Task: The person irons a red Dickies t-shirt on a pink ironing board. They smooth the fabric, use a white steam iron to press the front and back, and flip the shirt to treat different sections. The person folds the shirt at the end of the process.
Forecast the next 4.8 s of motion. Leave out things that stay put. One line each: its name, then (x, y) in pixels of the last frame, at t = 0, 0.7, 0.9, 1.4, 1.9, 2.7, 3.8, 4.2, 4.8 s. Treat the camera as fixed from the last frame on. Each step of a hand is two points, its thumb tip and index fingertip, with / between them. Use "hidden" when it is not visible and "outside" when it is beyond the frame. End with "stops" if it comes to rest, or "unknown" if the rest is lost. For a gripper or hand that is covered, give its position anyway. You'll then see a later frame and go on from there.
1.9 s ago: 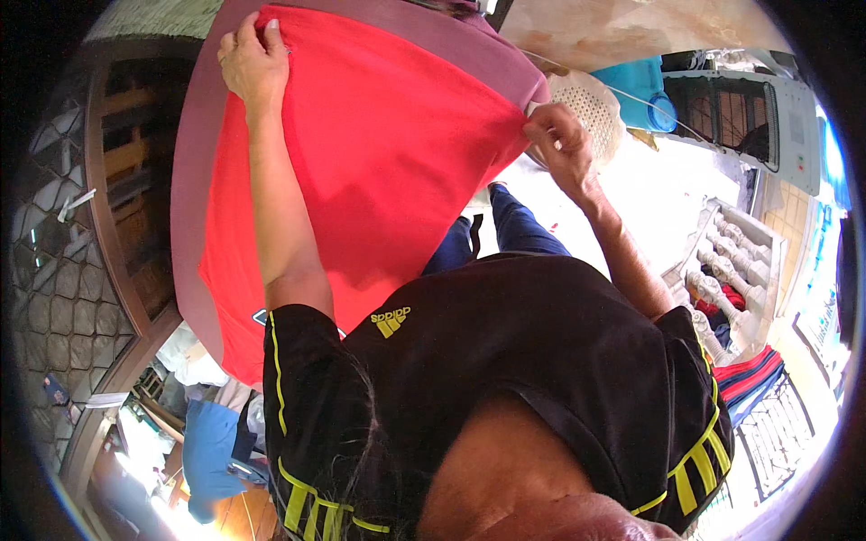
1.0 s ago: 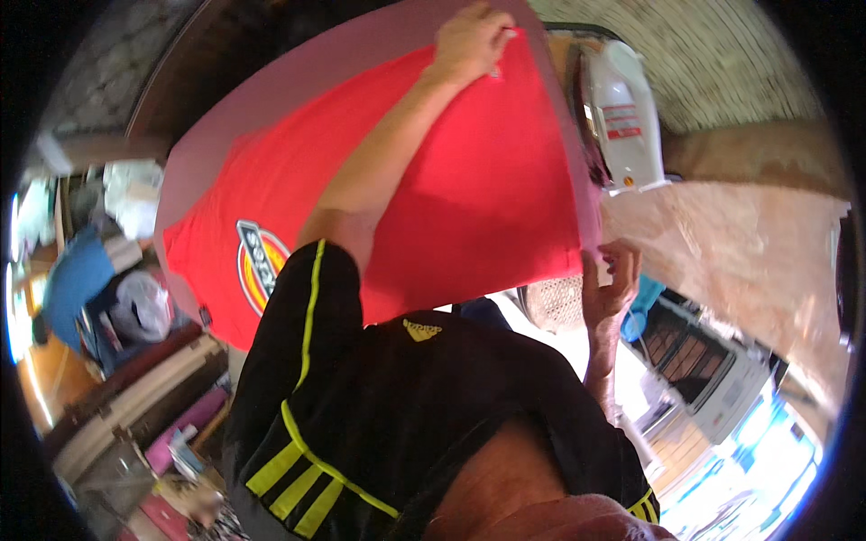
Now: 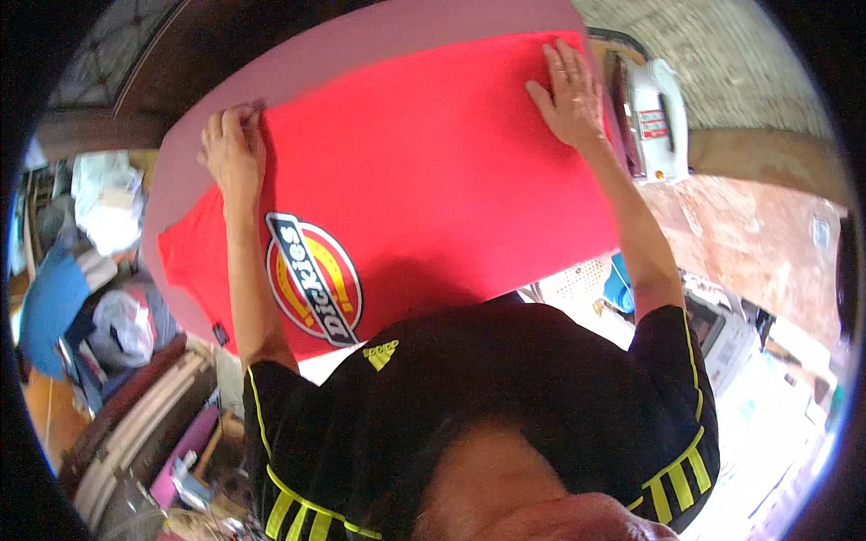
white steam iron: (652, 122) (652, 122) (652, 122) (652, 122) (652, 122) (640, 118) (571, 63) (526, 148) (564, 148)
left hand: (255, 115)/(247, 107) (341, 153)/(301, 116) (331, 145)/(293, 112) unknown
right hand: (529, 82)/(550, 45) (539, 78)/(560, 42) (527, 69)/(546, 34) (508, 100)/(528, 66) (518, 112)/(535, 78) (647, 106)/(656, 96) (578, 17)/outside (538, 126)/(550, 130) (576, 130)/(584, 113)

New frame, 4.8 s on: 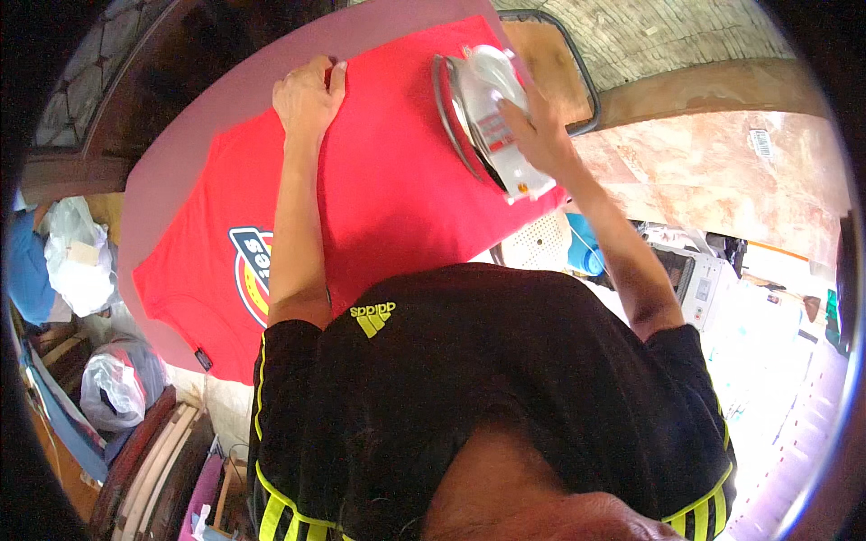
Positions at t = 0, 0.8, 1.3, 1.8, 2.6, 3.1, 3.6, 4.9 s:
white steam iron: (494, 122) (499, 84) (515, 44) (469, 115) (327, 98) (295, 103) (268, 118) (151, 267)
left hand: (341, 65)/(327, 72) (337, 65)/(316, 71) (342, 57)/(321, 64) (338, 63)/(316, 63) (227, 120)/(226, 118) (222, 138)/(215, 131) (161, 249)/(146, 264) (155, 296)/(152, 303)
right hand: (502, 104)/(508, 88) (499, 46)/(516, 33) outside (457, 100)/(465, 86) (323, 83)/(336, 64) (281, 87)/(297, 70) (260, 103)/(264, 82) (123, 272)/(124, 241)

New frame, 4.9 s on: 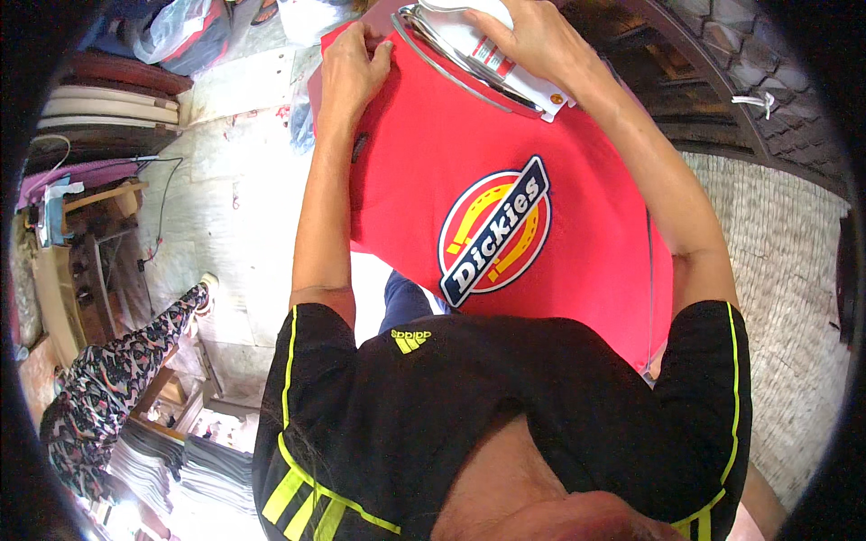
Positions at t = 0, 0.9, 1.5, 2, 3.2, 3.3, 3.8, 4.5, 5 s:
white steam iron: (480, 54) (476, 62) (588, 116) (721, 329) (473, 59) (460, 53) (573, 98) (678, 339) (610, 255)
left hand: (389, 44)/(373, 39) (384, 44)/(373, 47) (380, 38)/(367, 35) (417, 23)/(378, 18) (377, 40)/(361, 37) (376, 44)/(362, 43) (371, 41)/(358, 42) (589, 374)/(628, 358) (518, 367)/(515, 359)
right hand: (471, 11)/(496, 7) (456, 20)/(479, 18) (591, 76)/(598, 71) (738, 318)/(737, 312) (457, 13)/(480, 3) (437, 6)/outside (563, 52)/(579, 53) (719, 338)/(708, 332) (627, 239)/(621, 234)

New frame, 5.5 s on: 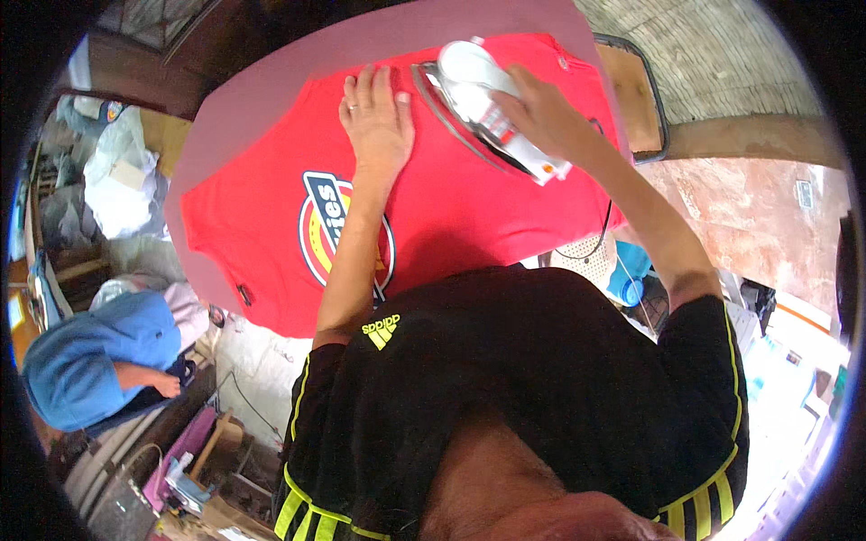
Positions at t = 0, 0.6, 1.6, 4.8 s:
red Dickies sleeveless shirt: (399, 189) (399, 189) (399, 189) (582, 143)
white steam iron: (490, 111) (577, 128) (582, 77) hidden
left hand: (412, 98)/(388, 70) (491, 93)/(490, 60) (514, 66)/(503, 28) unknown
right hand: (493, 94)/(506, 80) (595, 122)/(608, 111) (594, 39)/(600, 36) (793, 169)/(783, 138)

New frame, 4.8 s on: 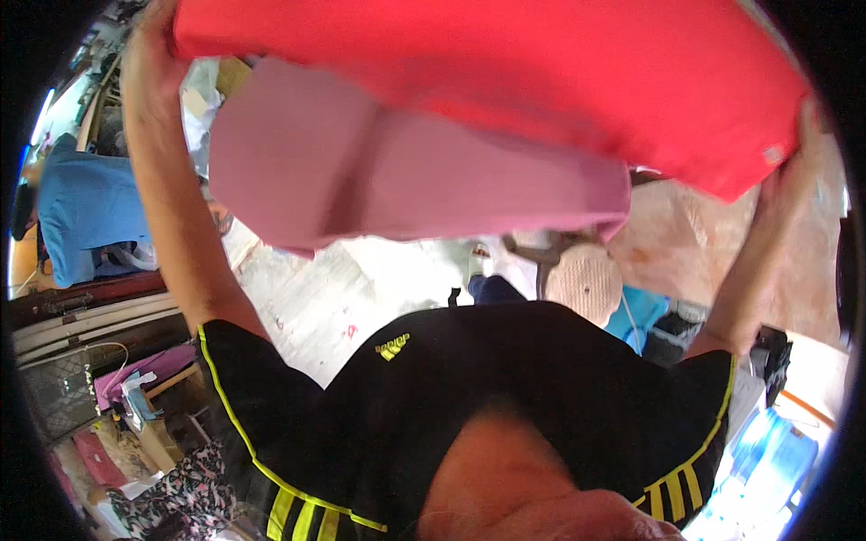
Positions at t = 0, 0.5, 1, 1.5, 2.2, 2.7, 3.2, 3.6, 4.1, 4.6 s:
red Dickies sleeveless shirt: (514, 68) (455, 179) (452, 159) (451, 143) (453, 136) (439, 146) (451, 145) (449, 143) (455, 150) (458, 144)
left hand: outside (320, 238)/(327, 222) (305, 192)/(290, 181) (310, 162)/(304, 160) (374, 25)/(367, 21) (322, 153)/(307, 152) (323, 188)/(306, 195) (303, 184)/(299, 195) (314, 208)/(297, 205) (543, 99)/(539, 86)
right hand: (778, 119)/(768, 102) (593, 289)/(585, 277) (610, 212)/(616, 198) (590, 140)/(591, 134) (523, 21)/(525, 18) (402, 76)/(390, 55) (579, 158)/(591, 137) (589, 192)/(595, 193) (605, 211)/(610, 207) (539, 45)/(544, 33)

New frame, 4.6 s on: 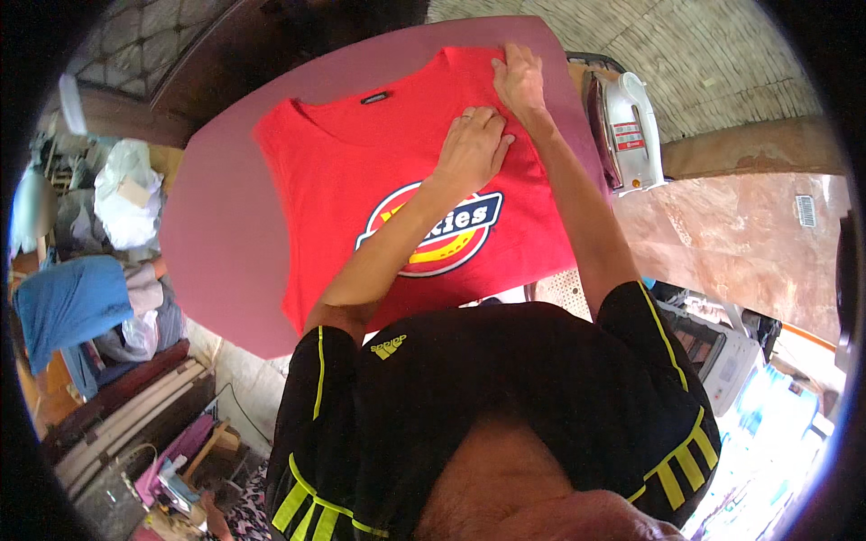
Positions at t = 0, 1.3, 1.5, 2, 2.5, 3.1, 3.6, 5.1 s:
white steam iron: (625, 133) (598, 186) (562, 209) (519, 102) (518, 98) (553, 184) (554, 196) (612, 106)
left hand: (509, 141)/(502, 125) (496, 68)/(481, 42) (496, 57)/(476, 45) (461, 38)/(452, 38) (443, 45)/(440, 44) (488, 52)/(471, 37) (486, 44)/(471, 39) (425, 439)/(421, 422)
right hand: (490, 62)/(494, 46) (617, 183)/(630, 160) (575, 210)/(593, 191) (521, 66)/(544, 35) (511, 47)/(536, 22) (563, 182)/(583, 161) (566, 193)/(591, 162) (611, 71)/(626, 65)

